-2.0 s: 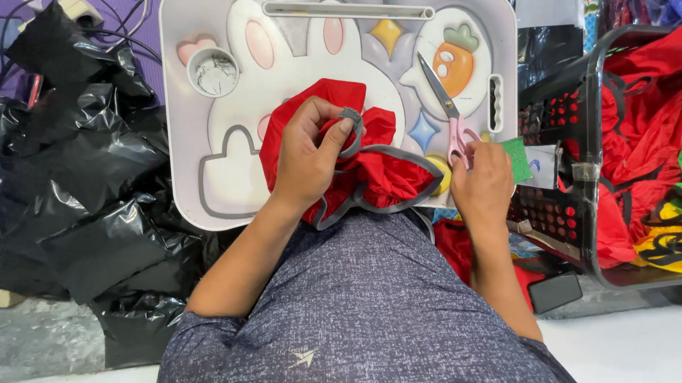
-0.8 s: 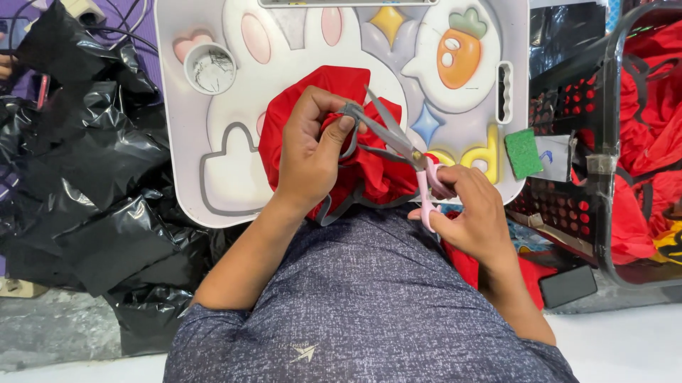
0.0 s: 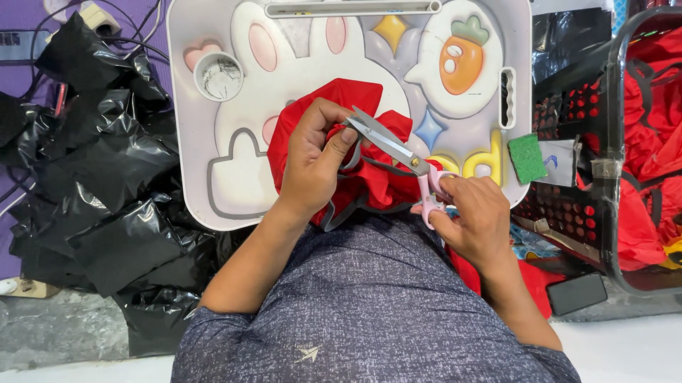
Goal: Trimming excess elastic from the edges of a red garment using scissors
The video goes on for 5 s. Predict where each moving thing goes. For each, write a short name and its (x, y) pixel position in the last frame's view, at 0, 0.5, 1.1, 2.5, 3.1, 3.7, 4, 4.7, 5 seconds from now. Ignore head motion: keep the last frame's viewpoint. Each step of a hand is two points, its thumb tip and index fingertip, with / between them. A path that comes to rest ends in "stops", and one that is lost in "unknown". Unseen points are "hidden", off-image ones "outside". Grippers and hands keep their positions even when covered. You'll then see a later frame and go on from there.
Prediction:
red garment with gray elastic trim: (350, 153) (349, 153) (347, 153) (323, 154) (323, 153) (323, 153) (322, 154) (328, 159) (325, 159)
pink-handled scissors: (416, 163) (418, 162) (415, 165) (431, 168) (435, 166) (429, 167) (437, 163) (404, 169) (420, 152)
left hand: (347, 125)/(351, 122) (353, 127)/(356, 126) (352, 131)/(357, 127) (350, 153)/(353, 147) (338, 152)/(354, 154) (349, 151)/(353, 152) (352, 152)/(358, 153) (335, 131)/(341, 125) (332, 131)/(338, 126)
right hand: (425, 204)/(437, 186) (433, 202)/(441, 187) (426, 210)/(438, 187) (451, 210)/(458, 185) (463, 203)/(468, 187) (458, 202)/(454, 184) (456, 198)/(457, 181) (413, 206)/(426, 190) (421, 200)/(433, 185)

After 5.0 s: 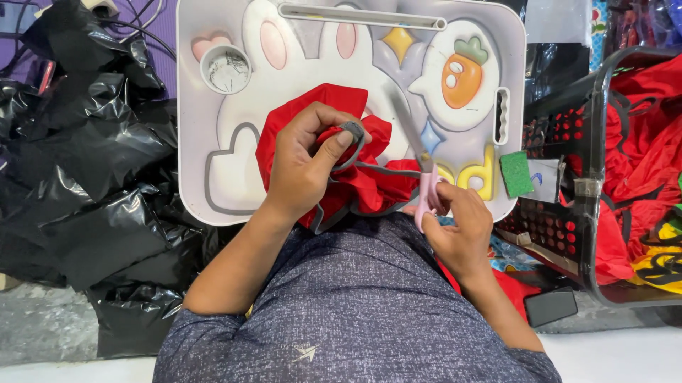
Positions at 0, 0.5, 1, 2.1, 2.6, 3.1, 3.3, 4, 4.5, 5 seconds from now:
pink-handled scissors: (424, 160) (410, 173) (417, 168) (428, 133) (423, 182) (409, 186) (408, 181) (412, 187) stops
left hand: (351, 131)/(357, 126) (349, 136)/(355, 130) (352, 141)/(354, 132) (357, 139)/(357, 137) (354, 135)/(354, 131) (349, 131)/(345, 125) (356, 137)/(351, 131) (346, 133)/(342, 130) (349, 137)/(347, 133) (340, 132)/(340, 129)
right hand: (423, 206)/(435, 192) (420, 214)/(433, 196) (432, 209)/(437, 198) (401, 186)/(430, 161) (427, 220)/(440, 206) (411, 231)/(424, 213) (412, 229)/(422, 210) (418, 229)/(430, 215) (412, 233)/(423, 214) (414, 234)/(427, 214)

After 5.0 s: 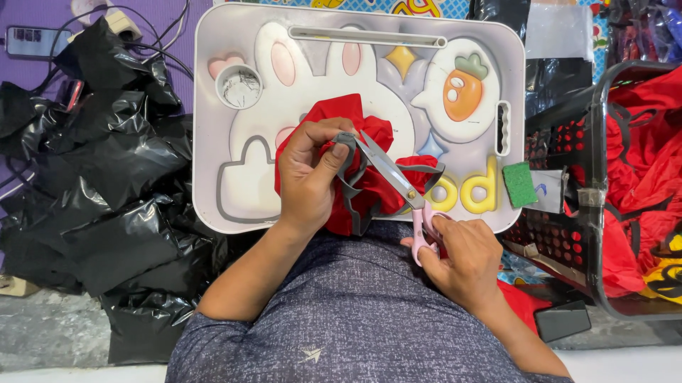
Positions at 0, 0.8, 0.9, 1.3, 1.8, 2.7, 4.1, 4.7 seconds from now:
red garment with gray elastic trim: (356, 165) (348, 170) (345, 171) (342, 173) (342, 174) (331, 181) (347, 178) (344, 176)
pink-handled scissors: (412, 196) (430, 190) (434, 190) (436, 193) (436, 197) (440, 193) (410, 190) (412, 191)
left hand: (344, 141)/(345, 139) (350, 154)/(354, 148) (353, 156)/(357, 151) (358, 160)/(363, 157) (358, 157)/(365, 157) (351, 166)/(350, 180) (355, 150)/(360, 139) (354, 153)/(361, 144)
right hand: (418, 241)/(429, 221) (448, 224)/(457, 213) (453, 222)/(462, 212) (456, 220)/(466, 212) (448, 228)/(460, 216) (452, 210)/(473, 217) (413, 224)/(425, 214) (412, 229)/(429, 212)

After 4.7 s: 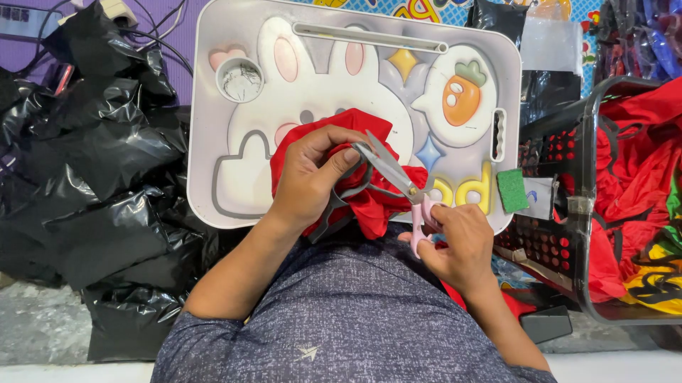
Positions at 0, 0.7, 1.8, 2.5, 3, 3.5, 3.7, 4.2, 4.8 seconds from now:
red garment with gray elastic trim: (350, 173) (345, 170) (346, 166) (349, 159) (359, 168) (368, 176) (368, 180) (369, 175) (346, 166)
pink-handled scissors: (412, 191) (419, 191) (419, 191) (441, 183) (415, 189) (425, 187) (428, 188) (463, 155) (445, 118)
left hand: (361, 151)/(367, 142) (357, 149)/(363, 144) (363, 152)/(371, 147) (365, 144)/(371, 141) (363, 147)/(371, 141) (368, 148)/(374, 142) (367, 151)/(373, 145) (372, 145)/(378, 137) (379, 153)/(378, 131)
right hand: (411, 230)/(429, 213) (423, 227)/(435, 212) (426, 226)/(439, 213) (432, 221)/(449, 211) (416, 222)/(432, 210) (434, 222)/(445, 211) (439, 218)/(449, 213) (463, 203)/(473, 188) (455, 169)/(467, 149)

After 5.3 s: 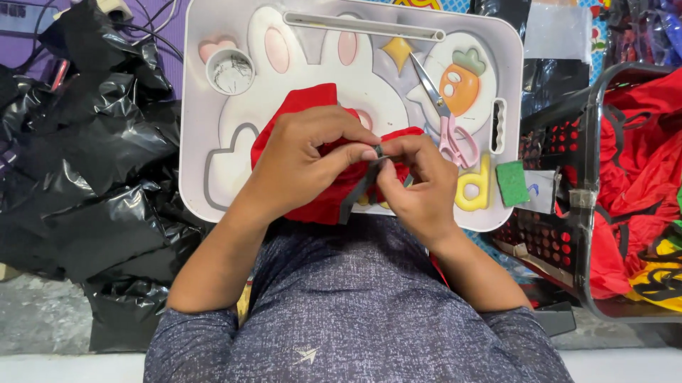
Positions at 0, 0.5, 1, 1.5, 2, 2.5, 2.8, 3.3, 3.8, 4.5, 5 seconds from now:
red garment with gray elastic trim: (328, 154) (328, 145) (350, 154) (341, 170) (333, 145) (310, 156) (314, 157) (312, 165) stops
left hand: (377, 149)/(379, 142) (379, 191)/(365, 161) (326, 164)/(338, 155) (296, 130)/(308, 127) (223, 93)/(251, 86) (394, 163)/(389, 164) (368, 161)/(373, 161) (365, 174)/(374, 174) (376, 171)/(379, 175) (369, 168)/(373, 176) (373, 167)/(373, 175)
right hand: (385, 157)/(390, 149) (405, 159)/(413, 153) (365, 186)/(392, 145) (408, 166)/(398, 166) (441, 154)/(436, 165) (402, 173)/(398, 177) (398, 170)/(394, 176) (389, 166)/(383, 165) (385, 172)/(384, 166) (391, 167)/(385, 171) (394, 165)/(392, 167)

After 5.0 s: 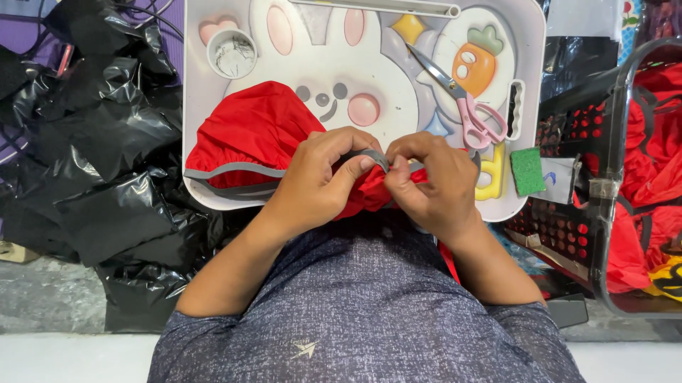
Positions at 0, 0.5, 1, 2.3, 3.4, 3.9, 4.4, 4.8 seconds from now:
red garment with gray elastic trim: (311, 153) (312, 152) (314, 153) (312, 151) (332, 151) (321, 155) (315, 157) (309, 159)
pink-handled scissors: (453, 87) (453, 87) (453, 87) (453, 87) (458, 87) (459, 82) (463, 152) (426, 177)
left hand: (375, 156)/(375, 164) (373, 154)/(372, 163) (369, 151)/(371, 157) (373, 157)/(373, 160) (372, 142)/(383, 142) (360, 136)/(373, 137) (362, 143)/(374, 142) (361, 143)/(374, 139)
right hand: (398, 154)/(396, 156) (385, 157)/(381, 153) (389, 153)/(385, 152) (382, 159)/(380, 159) (481, 127)/(491, 118) (468, 131)/(479, 117) (448, 207)/(459, 179) (438, 217)/(446, 193)

